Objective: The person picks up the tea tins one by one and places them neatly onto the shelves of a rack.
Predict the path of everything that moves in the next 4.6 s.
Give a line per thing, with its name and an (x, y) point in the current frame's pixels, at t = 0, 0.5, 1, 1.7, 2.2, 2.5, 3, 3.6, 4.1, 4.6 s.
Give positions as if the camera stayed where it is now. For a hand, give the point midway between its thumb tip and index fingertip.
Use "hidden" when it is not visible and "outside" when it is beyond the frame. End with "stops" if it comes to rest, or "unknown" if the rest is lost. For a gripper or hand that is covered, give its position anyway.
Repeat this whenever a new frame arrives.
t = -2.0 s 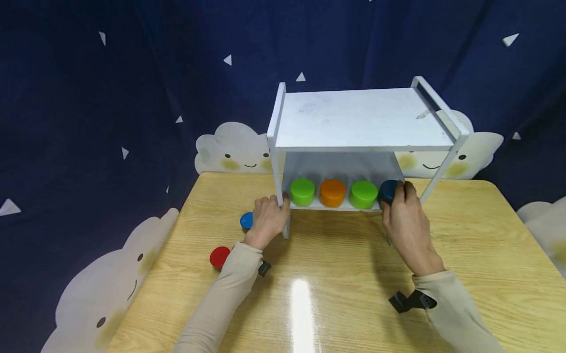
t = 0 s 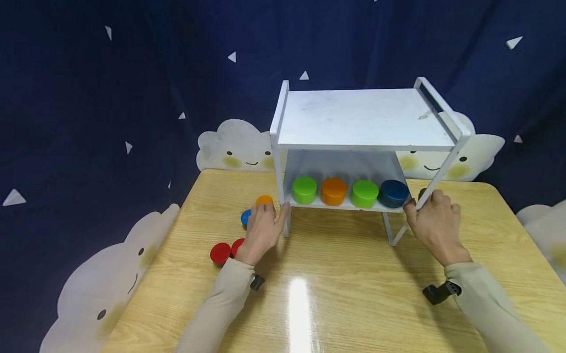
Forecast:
red round tea tin: (221, 255) (222, 254) (224, 253) (224, 254) (224, 253) (225, 251) (227, 247) (257, 235) (301, 219) (334, 198)
left hand: (283, 214) (248, 240) (232, 251) (229, 255) (228, 254) (228, 252) (231, 249) (260, 234) (305, 218) (339, 195)

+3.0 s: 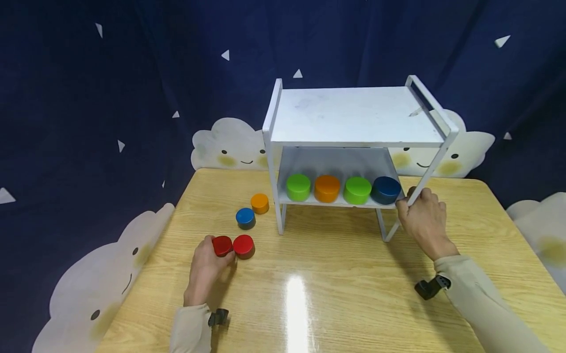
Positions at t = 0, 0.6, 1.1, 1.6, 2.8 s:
red round tea tin: (222, 245) (251, 233) (294, 215) (326, 194) (396, 117)
left hand: (226, 247) (255, 232) (299, 216) (332, 192) (399, 121)

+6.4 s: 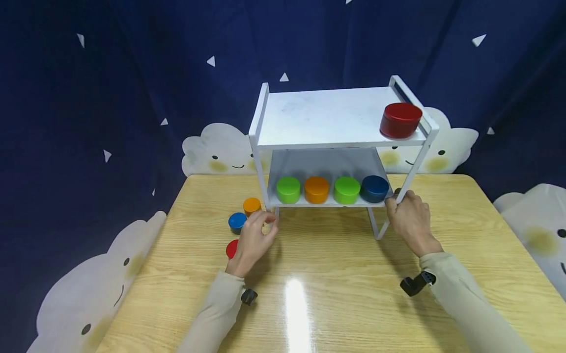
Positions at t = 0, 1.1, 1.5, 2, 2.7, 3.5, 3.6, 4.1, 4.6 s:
red round tea tin: (236, 251) (237, 250) (237, 250) (235, 245) (251, 237) (286, 219) (290, 215) (320, 189) (339, 145)
left hand: (278, 221) (256, 241) (246, 248) (245, 242) (260, 233) (298, 215) (302, 211) (334, 185) (350, 142)

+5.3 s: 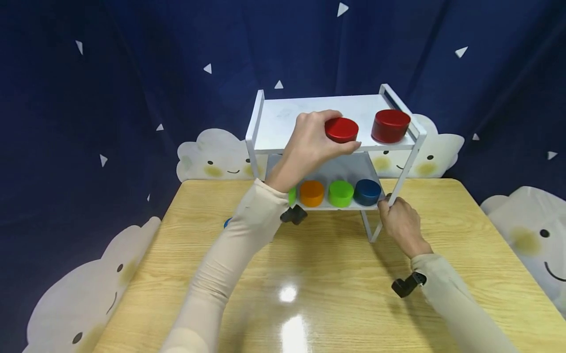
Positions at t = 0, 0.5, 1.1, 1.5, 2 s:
red round tea tin: (341, 131) (352, 127) stops
left hand: (353, 132) (364, 130) (367, 128) (367, 126) (363, 124)

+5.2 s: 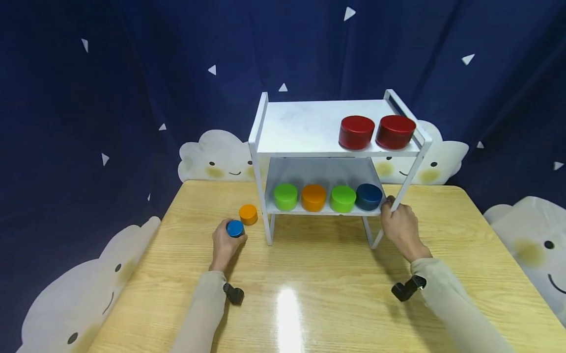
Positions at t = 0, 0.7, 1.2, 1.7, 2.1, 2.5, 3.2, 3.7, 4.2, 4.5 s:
blue round tea tin: (235, 229) (235, 232) (236, 232) (232, 232) (240, 229) (249, 221) (272, 204) (300, 163) (308, 131) (313, 129)
left hand: (242, 228) (243, 230) (243, 230) (239, 228) (248, 225) (259, 217) (284, 200) (315, 159) (323, 130) (327, 129)

